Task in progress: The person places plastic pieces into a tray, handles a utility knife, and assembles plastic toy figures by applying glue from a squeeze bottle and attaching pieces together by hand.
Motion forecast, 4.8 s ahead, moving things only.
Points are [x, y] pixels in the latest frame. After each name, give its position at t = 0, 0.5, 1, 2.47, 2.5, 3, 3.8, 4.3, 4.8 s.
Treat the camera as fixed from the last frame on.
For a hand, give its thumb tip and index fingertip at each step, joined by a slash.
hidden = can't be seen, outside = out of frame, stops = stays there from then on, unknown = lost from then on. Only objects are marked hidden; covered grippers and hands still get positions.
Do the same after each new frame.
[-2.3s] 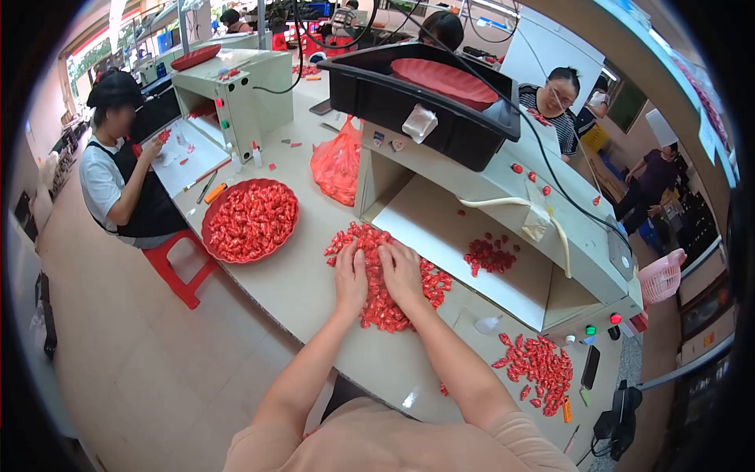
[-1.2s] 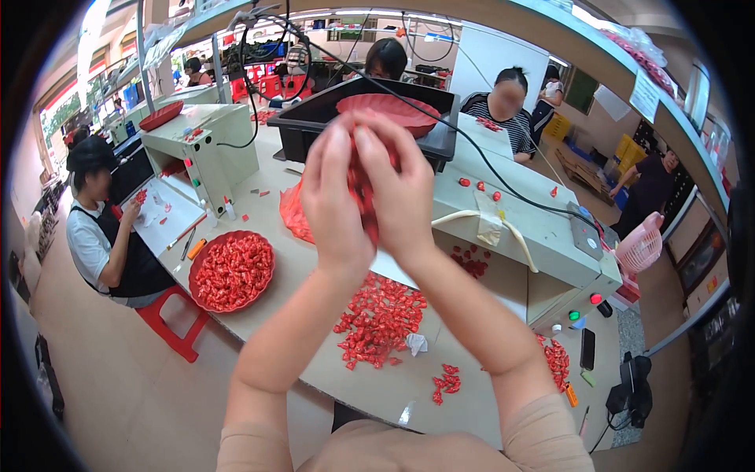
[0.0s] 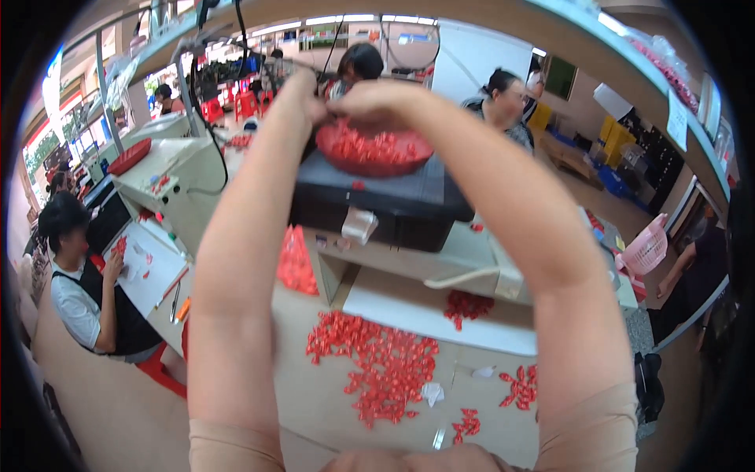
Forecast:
round red plastic tray: [374, 147] [374, 147] [374, 147] [374, 147] [374, 147] [374, 147] [374, 147] [367, 136] [368, 124]
left hand: [314, 59]/[335, 66] [341, 333]/[322, 308] [366, 343]/[360, 328] [347, 109]/[343, 107] [335, 115]/[333, 113] [392, 408]/[379, 381] [341, 334]/[331, 315] [311, 322]/[317, 315] [303, 317]/[307, 314]
right hand: [322, 108]/[339, 117] [380, 341]/[382, 327] [369, 334]/[369, 316] [437, 378]/[438, 353] [432, 374]/[433, 351] [408, 359]/[413, 336] [394, 379]/[392, 350] [417, 159]/[409, 144] [401, 126]/[403, 121]

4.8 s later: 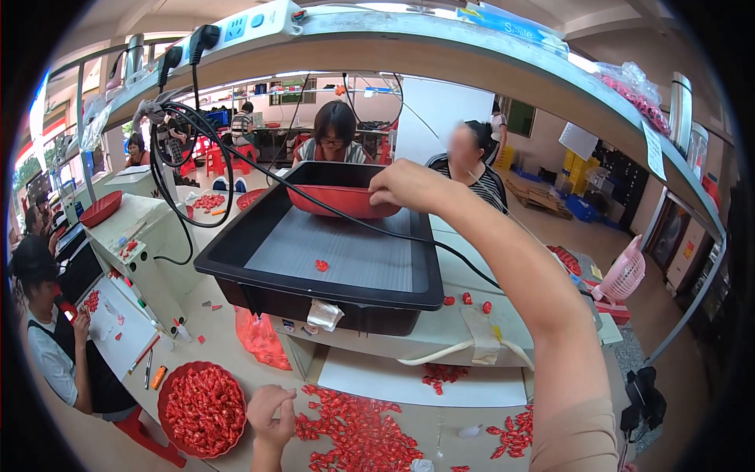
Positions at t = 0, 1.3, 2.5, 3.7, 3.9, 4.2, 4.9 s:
round red plastic tray: [342, 201] [350, 215] stops
pink utility knife: [604, 456] [604, 456] outside hidden hidden hidden [692, 272]
right hand: [375, 201]/[377, 195] outside outside unknown

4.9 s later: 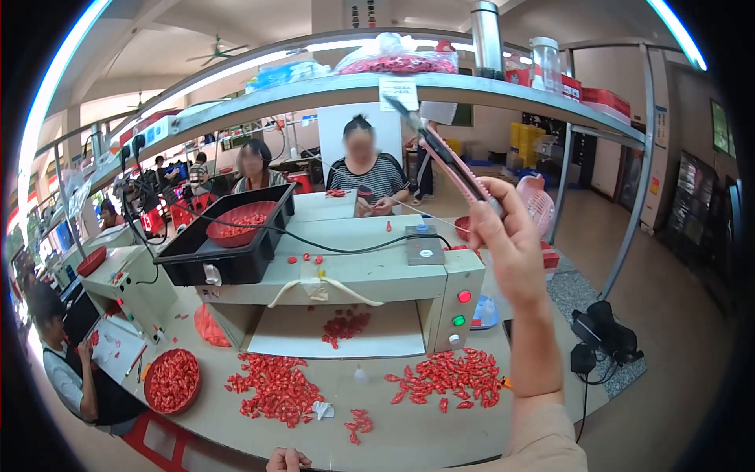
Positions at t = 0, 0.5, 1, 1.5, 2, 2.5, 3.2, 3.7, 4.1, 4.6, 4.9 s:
pink utility knife: [446, 159] [477, 154] [243, 365] [214, 414] outside [89, 423] hidden [116, 456] [119, 470] outside outside
left hand: [294, 451]/[303, 461] [319, 445]/[324, 454] [226, 400]/[237, 400] [188, 396]/[209, 395] [162, 469]/[180, 468] outside outside outside outside outside outside
right hand: [476, 209]/[468, 189] [489, 165]/[493, 161] [344, 358]/[324, 331] [293, 407]/[272, 386] [230, 465]/[225, 462] [111, 398]/[105, 417] [81, 426]/[76, 424] [127, 456]/[119, 455] [134, 468]/[125, 468] outside outside

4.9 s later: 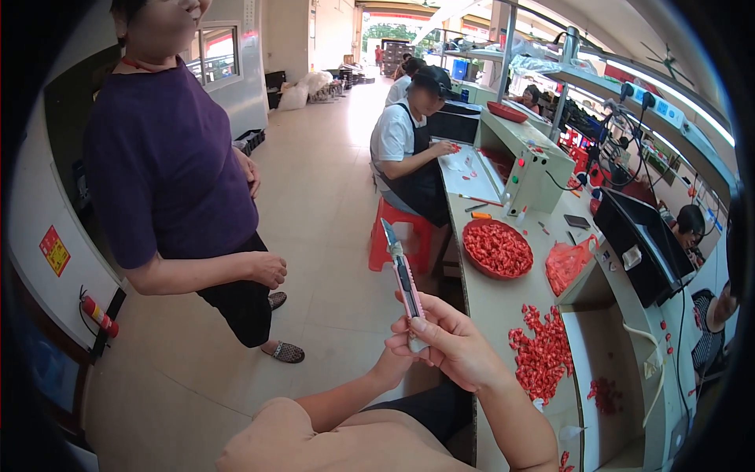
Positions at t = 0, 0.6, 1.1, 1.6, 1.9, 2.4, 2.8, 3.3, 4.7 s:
pink utility knife: [405, 283] [422, 371] [420, 401] [460, 420] [471, 427] [478, 428] [477, 426] [457, 440] hidden
left hand: [425, 338]/[429, 330] [330, 400]/[331, 405] [391, 400]/[390, 402] [425, 395]/[433, 391] [444, 399]/[448, 398] [455, 419]/[448, 420] [452, 422]/[446, 420] [436, 415]/[435, 415] [443, 430]/[440, 427]
right hand: [420, 319]/[404, 297] [415, 388]/[412, 382] [411, 402]/[408, 413] [454, 426]/[445, 434] [471, 432]/[463, 442] [479, 439]/[468, 441] [479, 442]/[468, 442] [504, 462]/[502, 449] unknown

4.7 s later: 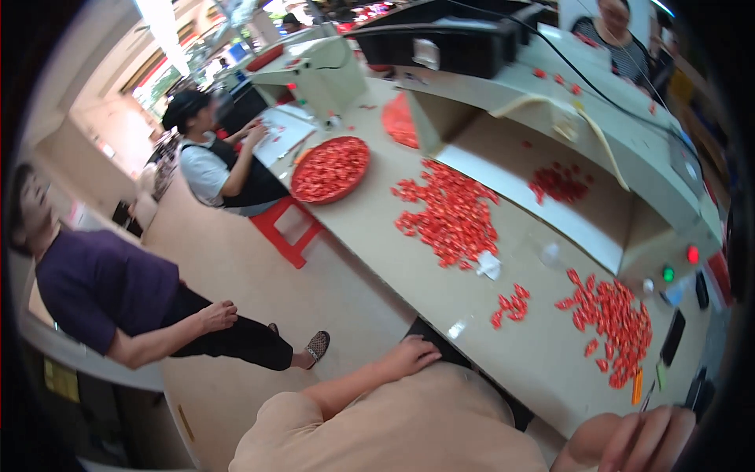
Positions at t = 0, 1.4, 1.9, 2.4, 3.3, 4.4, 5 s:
glue squeeze bottle: [551, 253] [551, 253] [541, 255] [532, 267] [546, 285] [512, 304] [513, 304]
left hand: [429, 357]/[428, 354] [371, 315]/[374, 310] [472, 278]/[476, 267] [475, 269]/[480, 259] [466, 275]/[479, 271] [469, 278]/[484, 285] [470, 278]/[485, 285]

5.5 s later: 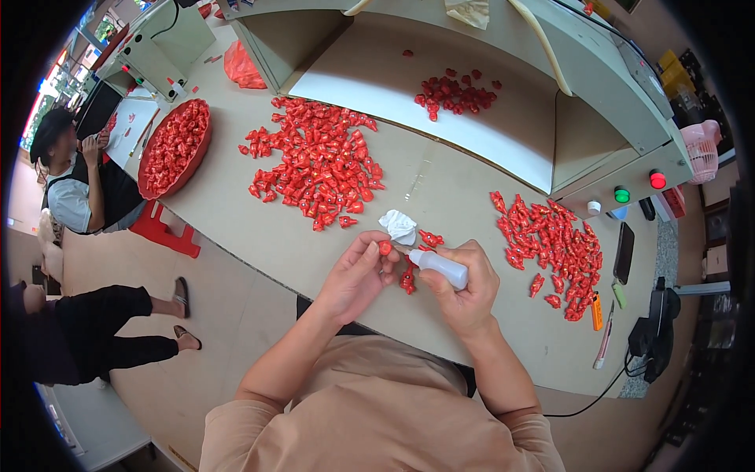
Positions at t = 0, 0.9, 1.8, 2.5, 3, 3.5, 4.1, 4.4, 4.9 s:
glue squeeze bottle: [440, 268] [439, 272] [474, 146] [449, 117] [465, 261] [450, 294] [448, 304] [454, 308] [459, 293]
red plastic toy body: [385, 248] [384, 246] [371, 247] [379, 249] [394, 248] [410, 263] [417, 273] [420, 278] [418, 269]
small red plastic toy head: hidden hidden hidden hidden [424, 241] [418, 266] [423, 276] [426, 281] [422, 273]
left hand: [371, 243]/[385, 238] [374, 251]/[375, 241] [356, 245]/[372, 240] [364, 251]/[383, 240] [379, 254]/[392, 242] [397, 268]/[405, 255] [408, 278]/[415, 267] [411, 285]/[418, 274] [407, 274]/[415, 267]
right hand: [413, 274]/[443, 257] [414, 278]/[441, 260] [450, 158]/[458, 150] [446, 119]/[440, 108] [431, 253]/[431, 237] [428, 279]/[429, 262] [433, 287]/[432, 272] [431, 295]/[433, 279] [430, 283]/[429, 268]

